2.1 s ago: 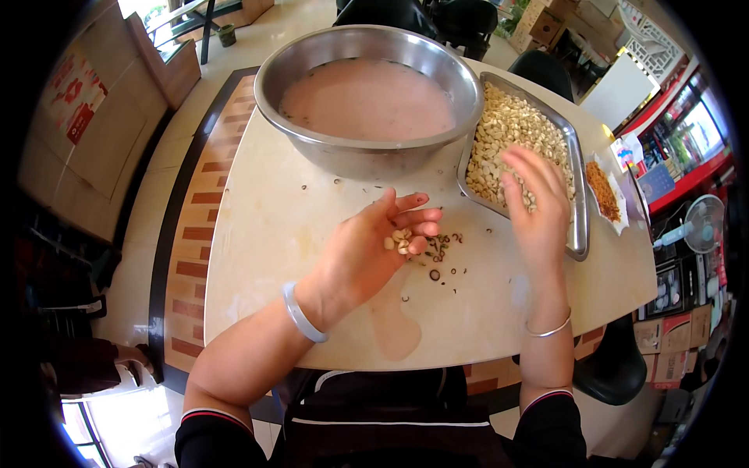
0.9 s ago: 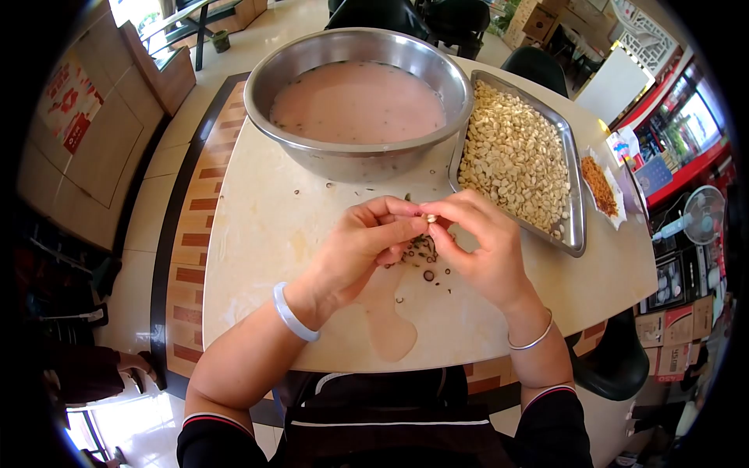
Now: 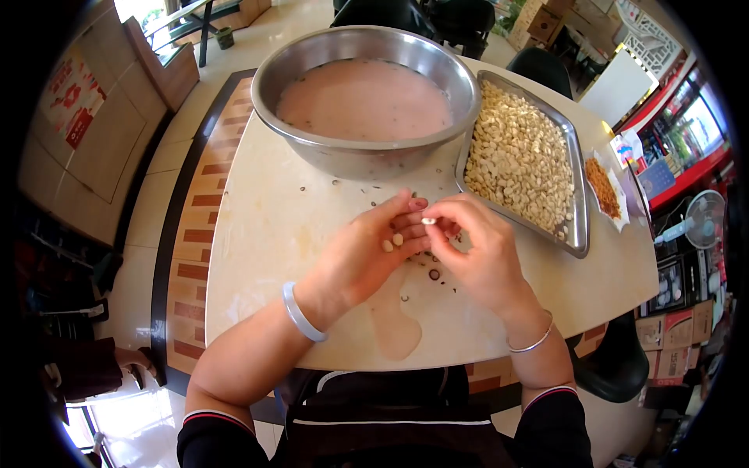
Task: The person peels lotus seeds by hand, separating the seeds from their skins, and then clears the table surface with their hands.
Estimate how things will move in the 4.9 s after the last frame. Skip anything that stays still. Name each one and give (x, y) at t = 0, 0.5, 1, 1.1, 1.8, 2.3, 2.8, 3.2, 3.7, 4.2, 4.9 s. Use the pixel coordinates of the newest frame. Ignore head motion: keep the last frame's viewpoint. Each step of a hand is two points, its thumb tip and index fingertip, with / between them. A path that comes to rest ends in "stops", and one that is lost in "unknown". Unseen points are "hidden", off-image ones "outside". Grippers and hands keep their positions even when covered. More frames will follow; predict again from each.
handful of pale lotus seeds: (393, 242) (392, 240) (391, 239) (391, 238) (384, 241) hidden hidden hidden hidden (402, 226) hidden
pale lotus seed: (428, 220) (465, 198) (499, 177) hidden hidden hidden hidden hidden hidden hidden hidden
pale lotus seed: hidden hidden hidden (398, 234) (432, 308) (441, 280) (453, 241) (433, 211) (445, 223) hidden hidden
left hand: (401, 188)/(425, 204) (427, 221)/(438, 226) (406, 200)/(424, 213) (389, 180)/(421, 195) (396, 224)/(414, 201) (397, 195)/(412, 191) (439, 227)/(448, 242) (417, 202)/(422, 228) (431, 218)/(438, 233) (391, 183)/(432, 199) (422, 210)/(420, 208)
right hand: (429, 231)/(431, 217) (442, 229)/(435, 214) (495, 185)/(493, 167) (520, 176)/(521, 153) (429, 242)/(427, 229) (463, 345)/(458, 341) (456, 244)/(454, 216) (433, 223)/(428, 199) (443, 232)/(440, 214) (427, 240)/(426, 219) (530, 172)/(528, 158)

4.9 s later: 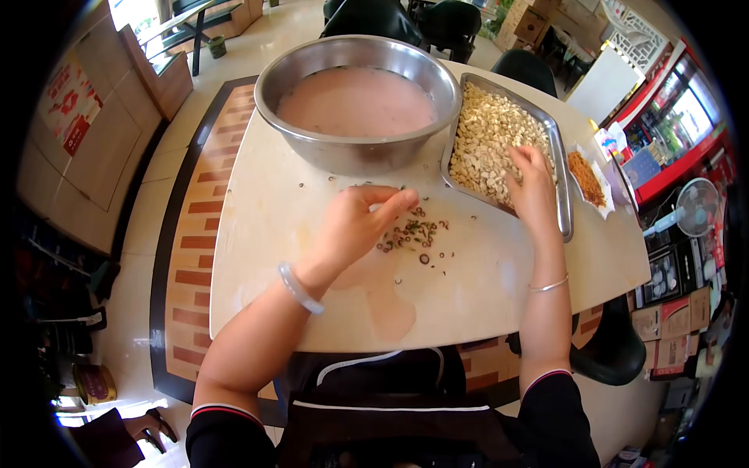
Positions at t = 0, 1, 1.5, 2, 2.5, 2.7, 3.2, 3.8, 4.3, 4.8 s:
pile of dark lotus seed skins: (413, 234) (356, 250) (382, 272) (434, 279) (425, 279) stops
left hand: (410, 197)/(409, 197) (298, 301)/(302, 276) (278, 301)/(285, 292) (289, 285)/(294, 278) (272, 278)/(277, 271) (274, 278)/(278, 272) (271, 225)/(262, 187) (288, 232)/(303, 215) (191, 304)/(199, 290) (196, 324)/(204, 311)
right hand: (509, 162)/(506, 149) (350, 263)/(351, 208) (373, 290)/(348, 249) (436, 267)/(410, 262) (450, 218)/(440, 208) (428, 55)/(415, 52) (447, 270)/(450, 215) (368, 219)/(369, 187) (394, 201)/(421, 168) (394, 227)/(421, 189)

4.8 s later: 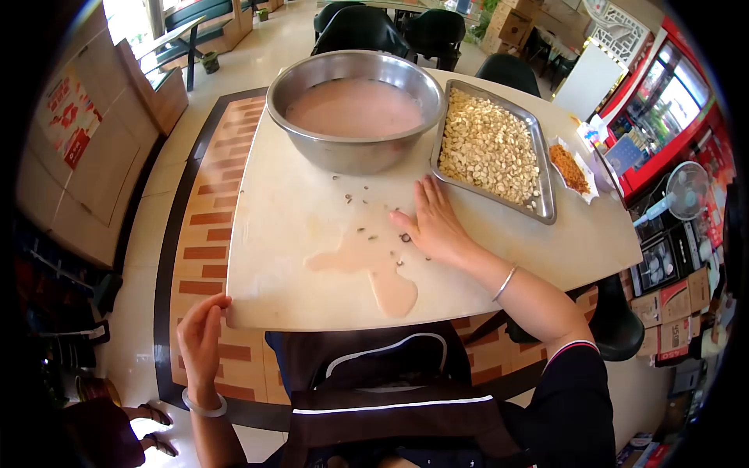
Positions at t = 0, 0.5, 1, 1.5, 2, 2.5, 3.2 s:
pile of dark lotus seed skins: (406, 238) (406, 238) (406, 238) (301, 216) (300, 216) (323, 225) hidden
left hand: (214, 310)/(222, 298) (203, 309)/(212, 297) (208, 318)/(213, 305) (203, 244)/(213, 229) (216, 267)/(221, 251) (233, 270)/(236, 258) (242, 267)/(242, 258)
right hand: (392, 217)/(415, 183) (446, 259)/(446, 231) (350, 223)/(345, 192) (313, 226)/(309, 200) (323, 234)/(306, 220) (340, 210)/(330, 208) (349, 180)/(334, 176)

